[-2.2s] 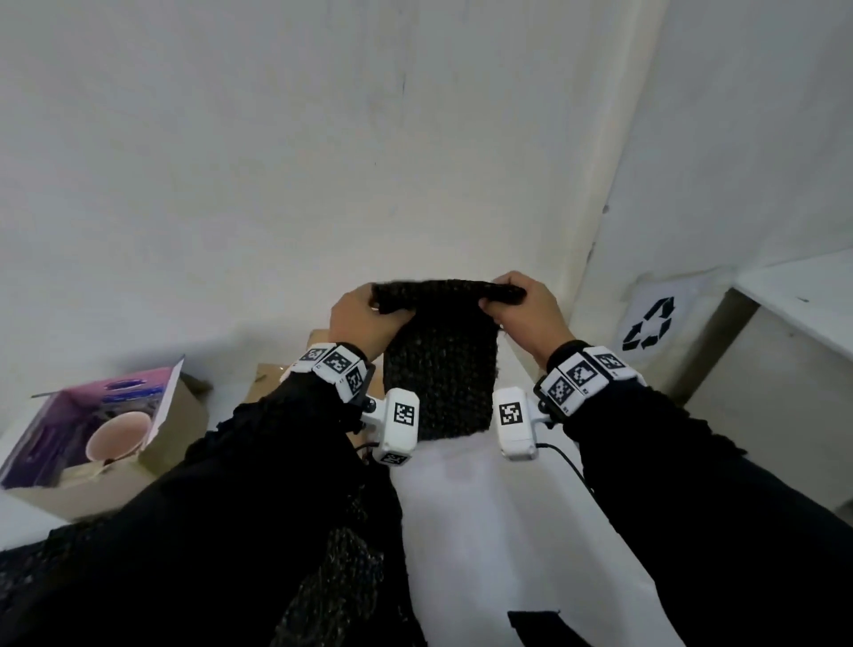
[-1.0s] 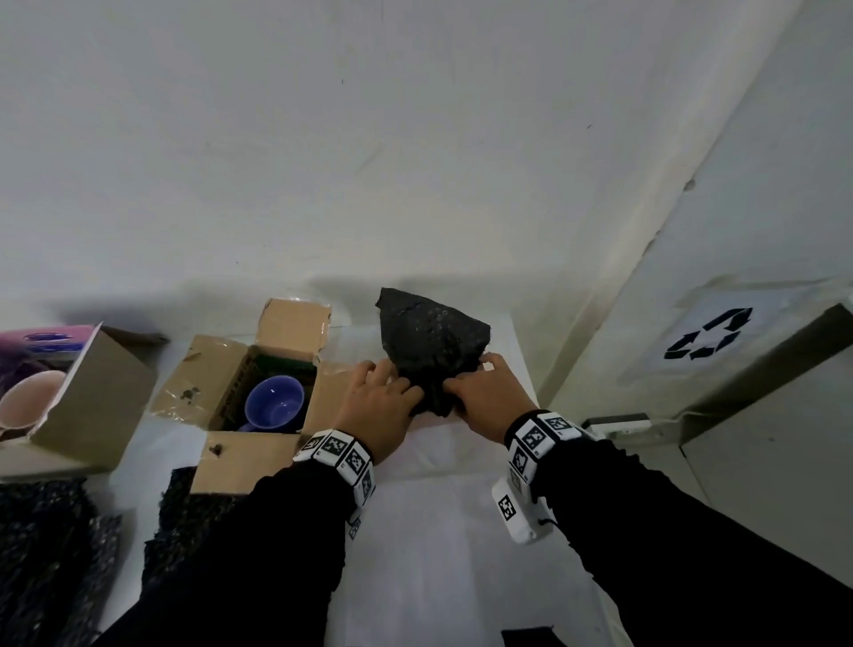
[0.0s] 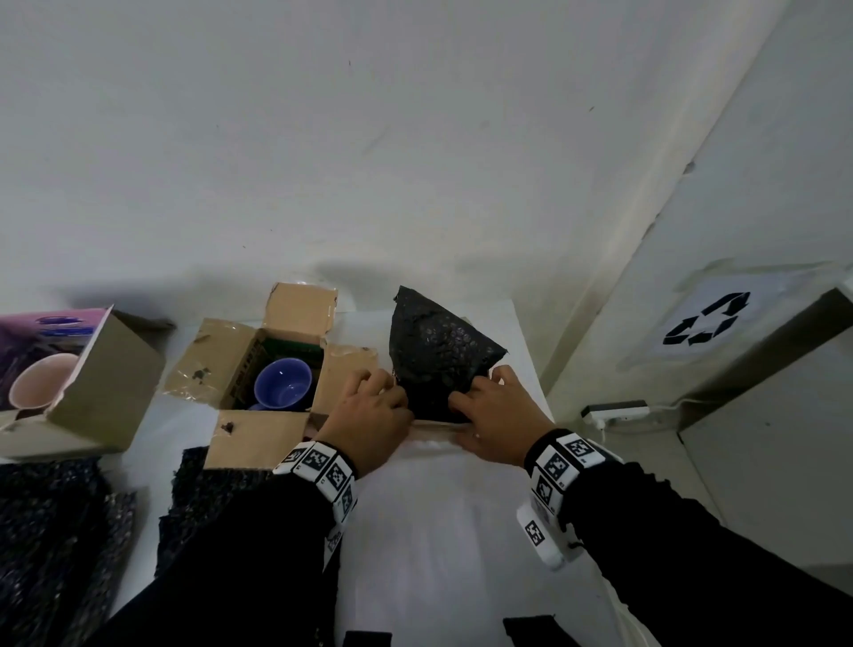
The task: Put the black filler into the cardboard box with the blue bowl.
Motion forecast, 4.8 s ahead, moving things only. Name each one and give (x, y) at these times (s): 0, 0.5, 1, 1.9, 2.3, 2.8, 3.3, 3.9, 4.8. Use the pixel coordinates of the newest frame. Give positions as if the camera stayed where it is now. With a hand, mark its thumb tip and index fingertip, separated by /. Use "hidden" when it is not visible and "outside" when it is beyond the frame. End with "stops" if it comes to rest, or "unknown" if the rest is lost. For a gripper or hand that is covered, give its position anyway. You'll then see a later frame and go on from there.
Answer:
black bubble wrap filler sheet: (437, 355) (433, 363) (443, 368) (437, 378) (435, 387) (435, 388) (436, 389) (437, 386) (441, 381)
left hand: (403, 435)/(399, 431) (394, 436)/(417, 420) (425, 357)/(400, 325) (420, 377)/(413, 361) (413, 380)/(409, 362) (412, 378)/(407, 368) (421, 382)/(408, 379) (411, 406)/(404, 402) (430, 408)/(408, 406)
right hand: (461, 447)/(471, 423) (481, 422)/(463, 413) (492, 325)/(504, 345) (469, 367)/(454, 349) (462, 381)/(450, 357) (454, 383)/(451, 361) (465, 379)/(468, 374) (484, 405)/(480, 405) (480, 417)/(472, 399)

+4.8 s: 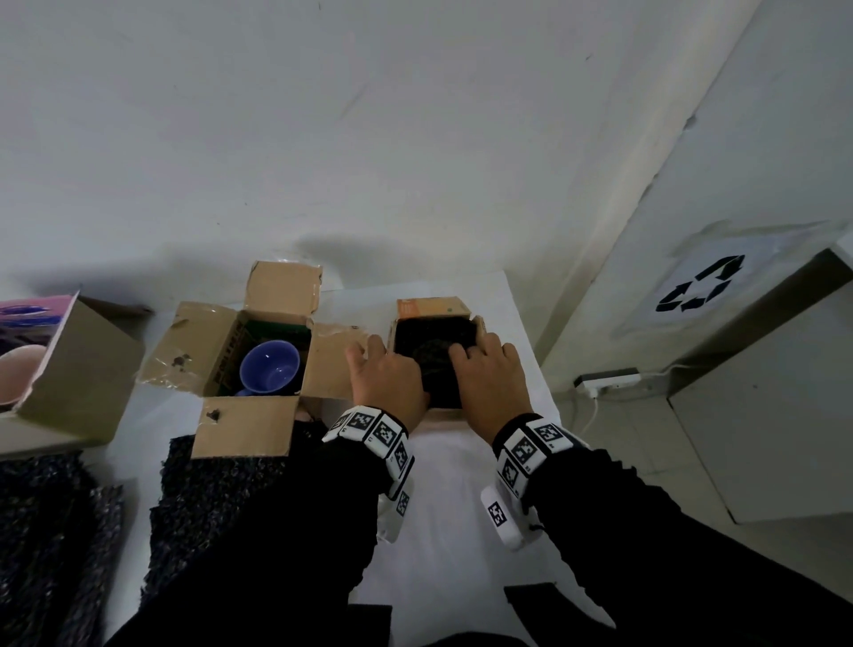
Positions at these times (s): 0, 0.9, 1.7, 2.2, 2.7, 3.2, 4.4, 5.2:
left hand: (424, 386)/(401, 384) (427, 393)/(406, 349) (428, 394)/(406, 359) (400, 374)/(399, 360) (429, 422)/(410, 386) (401, 430)/(415, 417) (415, 426)/(401, 389) (425, 425)/(417, 390)
right hand: (476, 392)/(467, 375) (439, 367)/(435, 343) (433, 389)/(431, 344) (442, 389)/(429, 333) (443, 400)/(449, 384) (464, 419)/(452, 411) (469, 352)/(458, 336) (455, 397)/(474, 404)

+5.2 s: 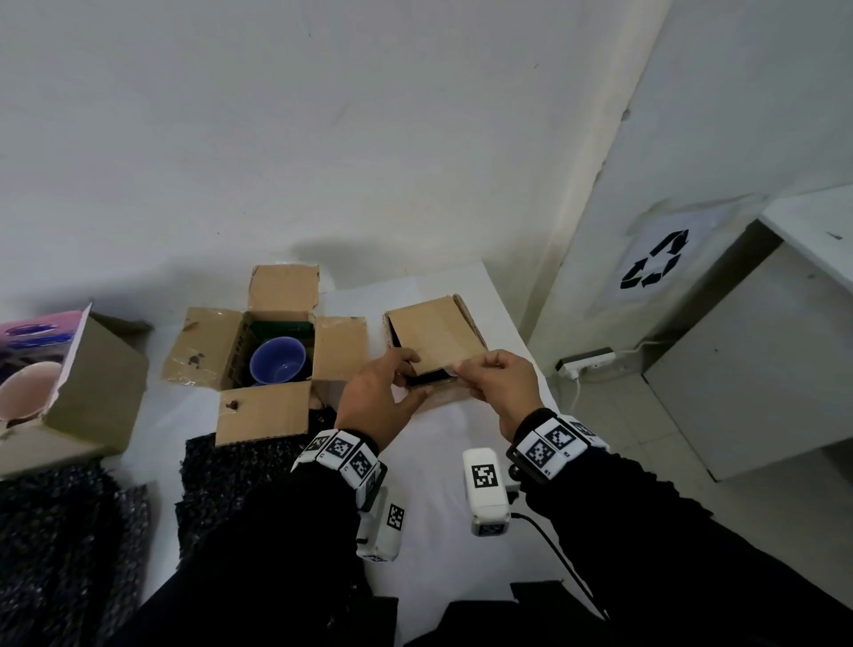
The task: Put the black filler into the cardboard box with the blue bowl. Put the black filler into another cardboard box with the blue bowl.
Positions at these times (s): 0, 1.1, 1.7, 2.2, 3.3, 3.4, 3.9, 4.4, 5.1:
small cardboard box with lid: (435, 347) (439, 347) (436, 347) (436, 346) (440, 321) stops
black bubble wrap filler piece: hidden hidden hidden hidden hidden hidden (264, 484) (302, 447) (308, 449)
left hand: (429, 392)/(419, 361) (439, 390)/(423, 367) (431, 396)/(425, 368) (424, 400)/(414, 379) (384, 379)/(382, 369) (339, 406)/(339, 398) (222, 574)/(222, 532) (277, 559)/(276, 483) (267, 533)/(271, 512)
right hand: (453, 364)/(471, 368) (455, 382)/(487, 390) (459, 377)/(474, 354) (449, 386)/(476, 352) (415, 369)/(403, 359) (364, 404)/(356, 392) (276, 561)/(288, 506) (315, 456)/(329, 446) (310, 460)/(326, 457)

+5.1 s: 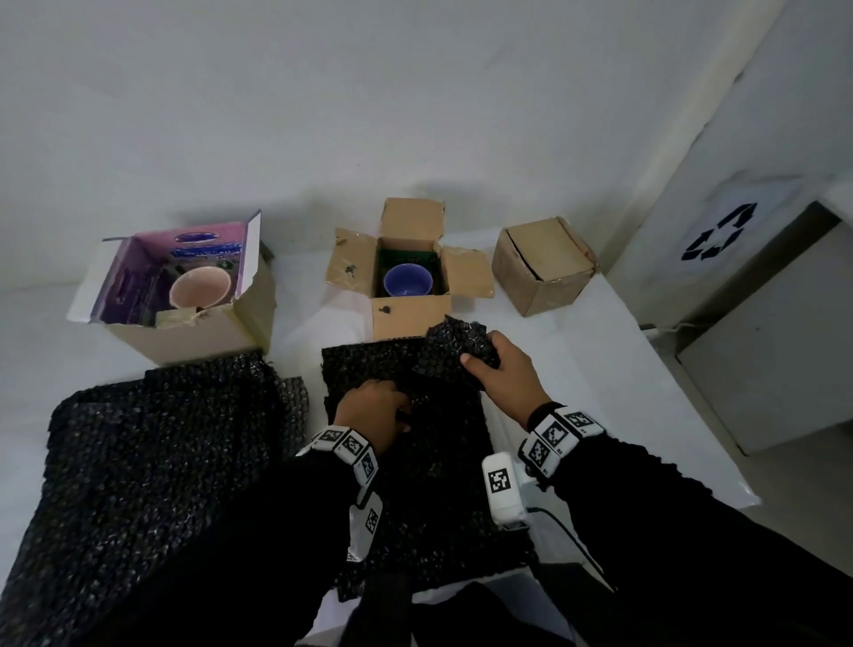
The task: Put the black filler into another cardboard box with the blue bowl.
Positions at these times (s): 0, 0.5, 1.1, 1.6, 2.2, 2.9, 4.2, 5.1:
black bubble wrap filler piece: (446, 354) (411, 328) (400, 245) (383, 270) (382, 248) (395, 240) (385, 262) (383, 260)
left hand: (411, 422)/(408, 408) (353, 326)/(371, 339) (372, 271)/(372, 243) (380, 286)/(371, 266) (370, 252)/(374, 238) (374, 253)/(376, 239) (417, 308)/(381, 291) (416, 306)/(377, 270)
right hand: (464, 354)/(473, 356) (482, 304)/(477, 295) (455, 238)/(443, 229) (424, 280)/(424, 264) (388, 267)/(404, 243) (425, 224)/(413, 215) (401, 266)/(388, 254) (398, 278)/(378, 267)

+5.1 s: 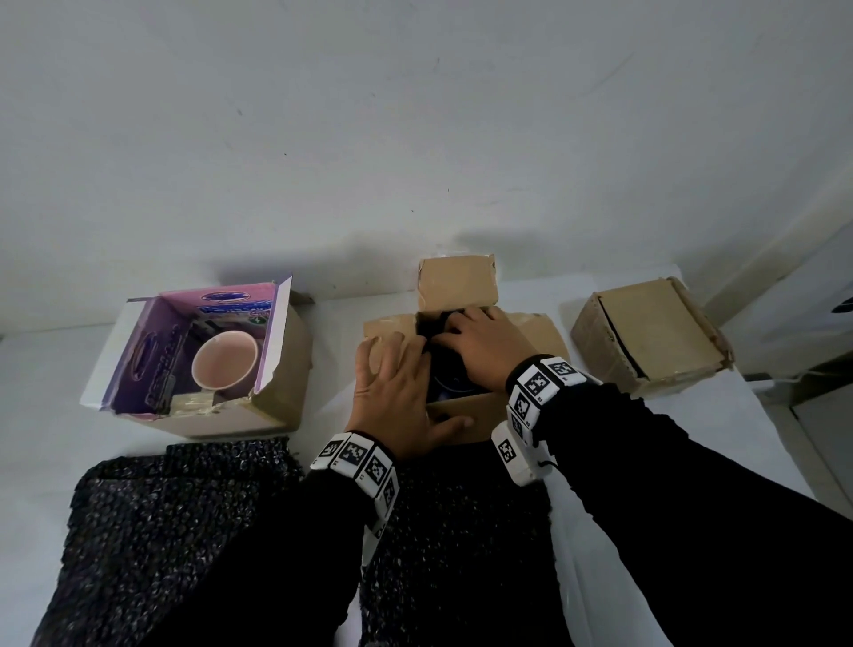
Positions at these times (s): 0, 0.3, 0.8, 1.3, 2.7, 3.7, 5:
black bubble wrap filler piece: (435, 330) (438, 333) (442, 335) (457, 353) (457, 353) hidden hidden
black bubble wrap filler piece: hidden hidden hidden (458, 499) (481, 489) (463, 314) (444, 330)
left hand: (473, 411)/(426, 347) (480, 414)/(432, 360) (479, 420)/(435, 356) (445, 508)/(441, 467) (425, 511)/(425, 470) (435, 323)/(434, 302) (429, 368)/(417, 369)
right hand: (452, 353)/(429, 335) (470, 344)/(453, 323) (467, 339)/(456, 332) (476, 492)/(486, 483) (491, 546)/(492, 509) (506, 325)/(502, 321) (477, 351)/(471, 342)

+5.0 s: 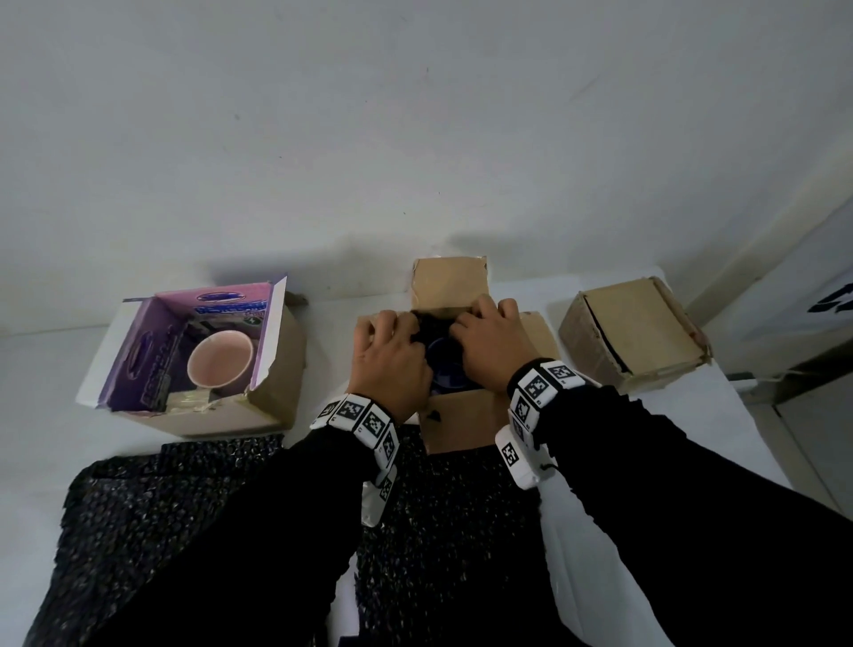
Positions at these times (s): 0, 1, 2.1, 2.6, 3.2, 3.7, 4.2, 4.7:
black bubble wrap filler sheet: (450, 534) (450, 534) (450, 534) (450, 534) (461, 503) (462, 474) (458, 460) (471, 444)
left hand: (421, 364)/(410, 366) (430, 362)/(417, 342) (440, 441)/(439, 414) (423, 600)/(440, 512) (438, 513)/(427, 438) (405, 454)/(431, 432) (445, 454)/(389, 472) (442, 489)/(458, 444)
right hand: (468, 348)/(462, 340) (492, 338)/(486, 340) (504, 431)/(489, 415) (491, 560)/(507, 529) (491, 539)/(492, 502) (508, 469)/(497, 448) (495, 480)/(488, 486) (493, 486)/(480, 433)

